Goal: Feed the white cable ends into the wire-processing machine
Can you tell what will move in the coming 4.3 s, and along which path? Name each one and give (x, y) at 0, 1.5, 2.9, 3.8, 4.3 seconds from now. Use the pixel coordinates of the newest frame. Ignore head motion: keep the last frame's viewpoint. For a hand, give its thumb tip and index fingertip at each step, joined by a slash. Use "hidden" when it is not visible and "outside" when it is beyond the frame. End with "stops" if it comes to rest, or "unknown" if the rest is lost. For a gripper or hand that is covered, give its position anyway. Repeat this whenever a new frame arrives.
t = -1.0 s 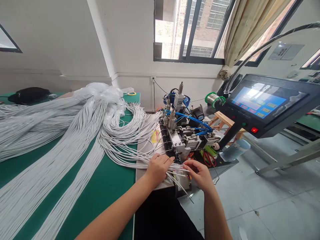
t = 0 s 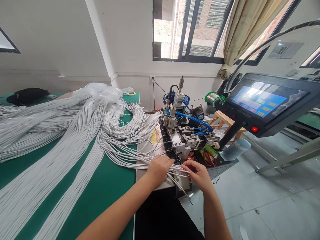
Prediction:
white cable: (178, 166) (177, 165) (177, 164) (179, 159) (177, 158)
right hand: (182, 166)/(182, 168) (182, 165)/(180, 166) (182, 160)/(182, 163) (184, 159)/(183, 161) (183, 157)/(184, 164)

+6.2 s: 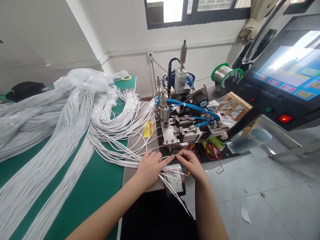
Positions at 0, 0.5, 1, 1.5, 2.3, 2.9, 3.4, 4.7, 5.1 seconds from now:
white cable: (169, 156) (169, 157) (168, 157) (170, 158) (158, 149) hidden hidden hidden hidden
white cable: hidden hidden hidden hidden (172, 175) (167, 163) (167, 160) (168, 156) (170, 157)
left hand: (159, 164)/(174, 155) (160, 163)/(173, 155) (160, 164)/(174, 156) (158, 166)/(168, 156) (156, 164)/(166, 156) (158, 163)/(166, 157) (159, 162)/(162, 164) (163, 163)/(173, 156) (161, 164)/(167, 158)
right hand: (177, 155)/(179, 161) (177, 154)/(179, 159) (176, 154)/(179, 160) (179, 156)/(180, 162) (181, 182)/(180, 177) (173, 164)/(175, 162) (175, 156)/(176, 154) (175, 154)/(180, 159) (178, 157)/(181, 163)

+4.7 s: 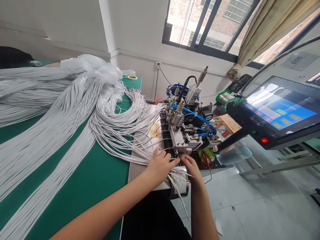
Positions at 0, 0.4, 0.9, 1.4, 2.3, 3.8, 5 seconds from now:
white cable: (175, 158) (177, 159) (169, 148) (169, 148) (169, 148) (169, 148) hidden
white cable: hidden hidden (185, 177) (183, 179) (181, 180) (179, 181) (183, 166)
left hand: (169, 164)/(179, 159) (169, 164)/(174, 159) (165, 166)/(173, 157) (166, 166)/(172, 159) (167, 166)/(172, 158) (165, 166)/(172, 158) (173, 169)/(177, 165)
right hand: (181, 157)/(183, 163) (184, 160)/(184, 167) (194, 176)/(192, 180) (191, 181)/(190, 184) (188, 181)/(188, 186) (187, 179)/(189, 187) (193, 162)/(190, 161)

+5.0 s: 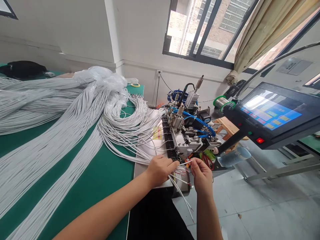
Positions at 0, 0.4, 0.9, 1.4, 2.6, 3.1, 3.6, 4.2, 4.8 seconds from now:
white cable: (184, 163) (182, 162) (179, 159) (179, 158) (169, 150) hidden hidden hidden hidden
white cable: hidden hidden hidden hidden (179, 170) (179, 160) (177, 162) (179, 159) (178, 159)
left hand: (175, 168)/(178, 164) (170, 166)/(175, 164) (168, 166)/(176, 159) (170, 167)/(179, 158) (168, 169)/(176, 163) (170, 163)/(172, 163) (167, 164)/(172, 165) stops
right hand: (193, 161)/(190, 161) (191, 160)/(186, 160) (184, 158)/(184, 162) (183, 157)/(185, 163) (182, 175)/(180, 171) (187, 160)/(185, 159) (186, 159)/(182, 158) (184, 158)/(184, 163) (183, 157)/(185, 163)

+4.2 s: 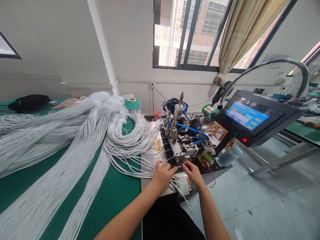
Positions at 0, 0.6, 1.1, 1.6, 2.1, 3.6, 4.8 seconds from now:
white cable: (178, 167) (178, 167) (171, 157) hidden hidden hidden hidden
white cable: hidden hidden hidden (176, 171) (165, 169) (179, 168) (178, 167)
left hand: (169, 173)/(178, 168) (168, 173)/(177, 168) (167, 175)/(173, 168) (167, 172)/(173, 168) (165, 169)/(170, 168) (171, 170)/(174, 172) (168, 172)/(175, 168)
right hand: (182, 165)/(184, 169) (182, 164)/(185, 169) (186, 166)/(186, 171) (182, 172)/(181, 176) (167, 174)/(161, 167) (187, 165)/(183, 164) (184, 165)/(183, 168)

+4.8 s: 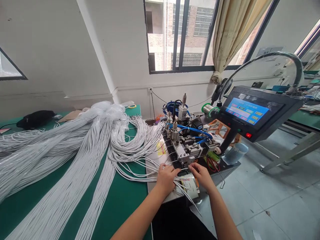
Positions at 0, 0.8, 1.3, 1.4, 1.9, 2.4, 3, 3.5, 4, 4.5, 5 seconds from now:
white cable: hidden hidden hidden hidden hidden (180, 184) (181, 182) (184, 173) (184, 172) (185, 172) (184, 169)
left hand: (174, 175)/(180, 170) (174, 180)/(183, 169) (175, 177)/(186, 168) (175, 178)/(186, 168) (172, 179)/(179, 173) (173, 177)/(179, 172) (173, 177)/(178, 168) (176, 176)/(180, 173) (176, 179)/(180, 178) (176, 177)/(180, 176) (174, 178)/(181, 171)
right hand: (189, 166)/(189, 170) (187, 165)/(189, 171) (187, 166)/(190, 171) (187, 165)/(190, 171) (194, 171)/(196, 177) (186, 190)/(188, 193) (187, 182)/(189, 187) (190, 170)/(190, 174) (189, 167)/(188, 173) (190, 167)/(190, 172) (187, 166)/(189, 171)

